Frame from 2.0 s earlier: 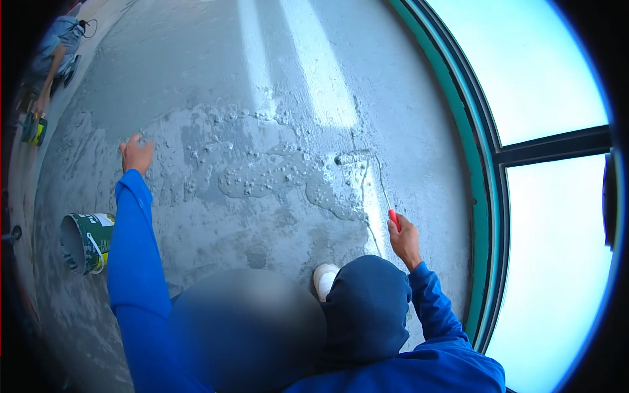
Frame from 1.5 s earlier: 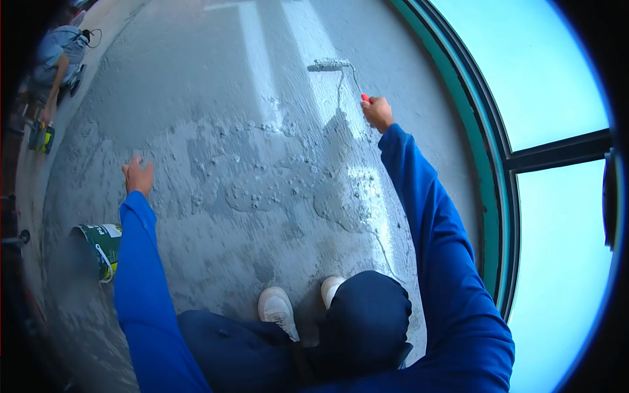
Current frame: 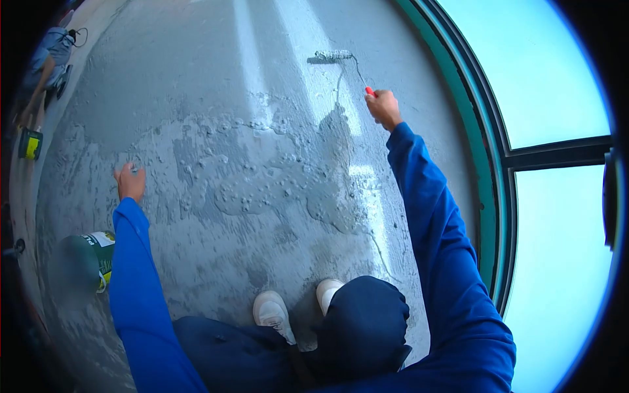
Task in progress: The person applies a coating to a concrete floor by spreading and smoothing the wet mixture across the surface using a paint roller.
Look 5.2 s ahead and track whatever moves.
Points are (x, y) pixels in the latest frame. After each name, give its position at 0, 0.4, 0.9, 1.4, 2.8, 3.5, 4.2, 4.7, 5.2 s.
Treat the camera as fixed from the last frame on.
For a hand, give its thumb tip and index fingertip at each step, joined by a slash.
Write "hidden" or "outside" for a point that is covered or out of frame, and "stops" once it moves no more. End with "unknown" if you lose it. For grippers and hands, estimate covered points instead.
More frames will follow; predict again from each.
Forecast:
paint roller with red handle: (354, 62) (357, 82) (378, 196) (334, 106) (345, 166) (413, 299) (410, 209) (414, 249) (422, 320)
left hand: (138, 169)/(129, 163) (137, 170)/(129, 164) (138, 157)/(129, 150) (124, 169)/(114, 162) (143, 154)/(135, 146) (187, 123)/(181, 111) (112, 138)/(105, 126) (101, 105)/(97, 90) (129, 106)/(124, 94)
right hand: (368, 94)/(370, 103) (368, 118)/(372, 122) (391, 250)/(395, 244) (350, 146)/(355, 148) (364, 220)/(367, 217) (409, 349)/(413, 343) (420, 258)/(420, 251) (422, 298)/(423, 292) (419, 360)/(418, 357)

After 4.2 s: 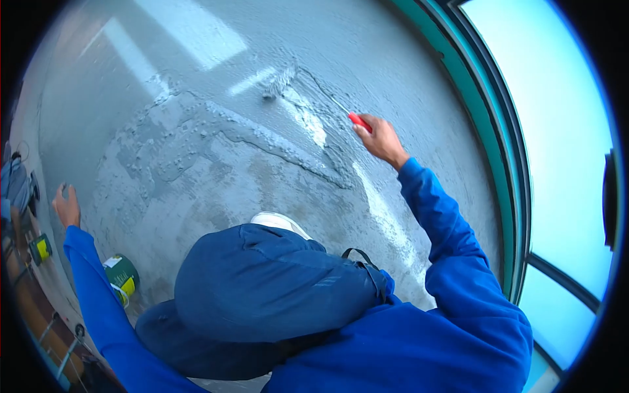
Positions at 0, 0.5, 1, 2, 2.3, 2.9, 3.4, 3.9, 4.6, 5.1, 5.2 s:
paint roller with red handle: (313, 81) (358, 122) (425, 203) (410, 151) (436, 216) (382, 148) (403, 189) (436, 218) (244, 108) (144, 79) (154, 78)
left hand: (68, 186)/(61, 184) (54, 174)/(47, 169) (72, 159)/(66, 155) (66, 176)/(60, 173) (68, 169)/(62, 166) (64, 175)/(58, 173) (65, 179)/(60, 178) (64, 177)/(58, 174) (66, 188)/(60, 188) (71, 188)/(68, 185) (75, 185)/(72, 183)
right hand: (357, 127)/(359, 120) (397, 175)/(398, 169) (439, 255)/(439, 251) (432, 202)/(433, 197) (444, 263)/(444, 261) (411, 199)/(412, 193) (427, 236)/(428, 231) (450, 261)/(450, 256) (296, 152)/(299, 145) (171, 105)/(182, 104) (181, 104)/(192, 102)

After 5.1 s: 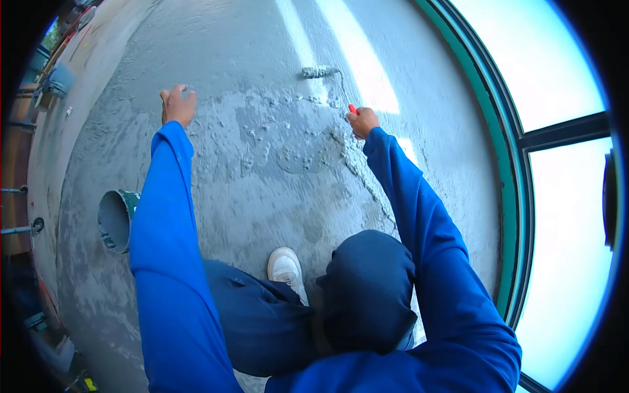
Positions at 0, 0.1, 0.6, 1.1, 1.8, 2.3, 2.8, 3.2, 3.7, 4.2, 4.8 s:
paint roller with red handle: (340, 77) (342, 82) (405, 197) (400, 196) (338, 71) (367, 132) (347, 70) (364, 120) (335, 65) (360, 128) (332, 63)
left hand: (190, 92)/(183, 87) (194, 95)/(187, 90) (239, 85)/(232, 79) (219, 84)/(211, 76) (174, 110)/(166, 105) (184, 103)/(175, 98) (164, 116)/(156, 112) (176, 110)/(169, 106) (162, 120)/(154, 117) (172, 115)/(164, 111) (166, 120)/(157, 117)
right hand: (349, 115)/(354, 122) (352, 120)/(357, 125) (417, 253)/(422, 249) (415, 251)/(418, 248) (354, 104)/(358, 106) (383, 180)/(386, 176) (357, 104)/(362, 105) (379, 166)/(383, 167) (344, 96)/(349, 98) (376, 179)/(380, 175) (343, 96)/(348, 98)

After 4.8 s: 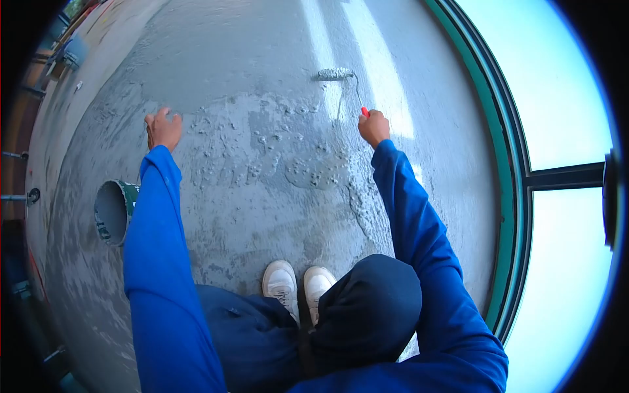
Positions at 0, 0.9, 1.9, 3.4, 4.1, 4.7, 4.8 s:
paint roller with red handle: (356, 81) (376, 146) (395, 190) (415, 289) (421, 156) (417, 156) (423, 186)
left hand: (176, 116)/(167, 111) (191, 108)/(183, 103) (199, 103)/(192, 97) (185, 100)/(178, 92) (155, 115)/(148, 109) (149, 121)/(141, 115) (156, 115)/(147, 108)
right hand: (362, 116)/(367, 119) (384, 196)/(389, 191) (401, 246)/(405, 239) (408, 338)/(412, 332) (426, 203)/(426, 202) (421, 203)/(422, 201) (425, 238)/(426, 234)

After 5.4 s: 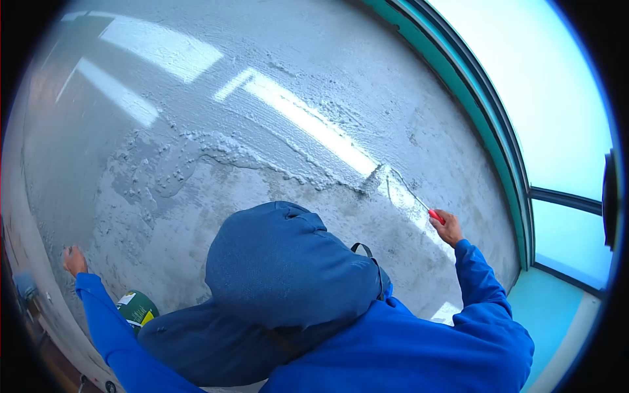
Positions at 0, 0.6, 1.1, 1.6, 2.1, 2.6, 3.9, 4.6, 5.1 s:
paint roller with red handle: (400, 179) (273, 63) (357, 105) (436, 172) (352, 86) (163, 108) (348, 171) (391, 199) (299, 84)
left hand: (73, 245)/(67, 246) (70, 260)/(65, 262) (70, 256)/(65, 258) (67, 242)/(62, 243) (68, 269)/(64, 271) (74, 291)/(68, 292) (76, 190)/(70, 187) (92, 166)/(87, 161) (70, 233)/(66, 232)
right hand: (432, 219)/(432, 211) (314, 95)/(318, 89) (395, 150)/(397, 144) (455, 212)/(456, 208) (393, 127)/(395, 120) (207, 130)/(212, 127) (364, 243)/(373, 234) (399, 254)/(400, 249) (340, 120)/(342, 116)

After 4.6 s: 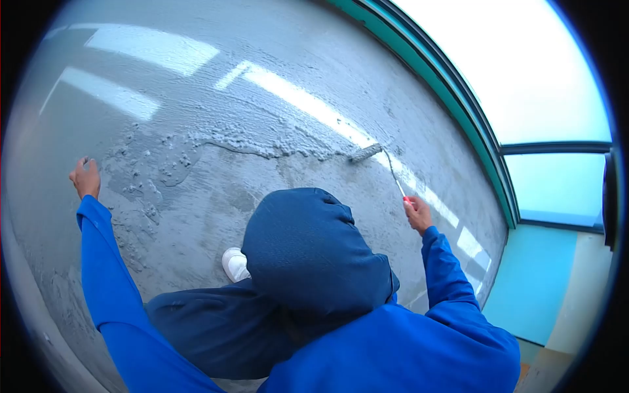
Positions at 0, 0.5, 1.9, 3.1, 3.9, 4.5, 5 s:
paint roller with red handle: (387, 157) (298, 70) (360, 86) (383, 99) hidden hidden (355, 95)
left hand: (91, 160)/(83, 156) (64, 239)/(59, 241) (45, 219)/(39, 211) (155, 186)/(144, 161) (106, 209)/(95, 192) (117, 215)/(103, 195) (184, 189)/(171, 160)
right hand: (405, 202)/(404, 200) (336, 95)/(336, 94) (395, 112)/(392, 110) (415, 123)/(416, 128) (231, 178)/(231, 175) (238, 165)/(237, 161) (391, 123)/(392, 119)

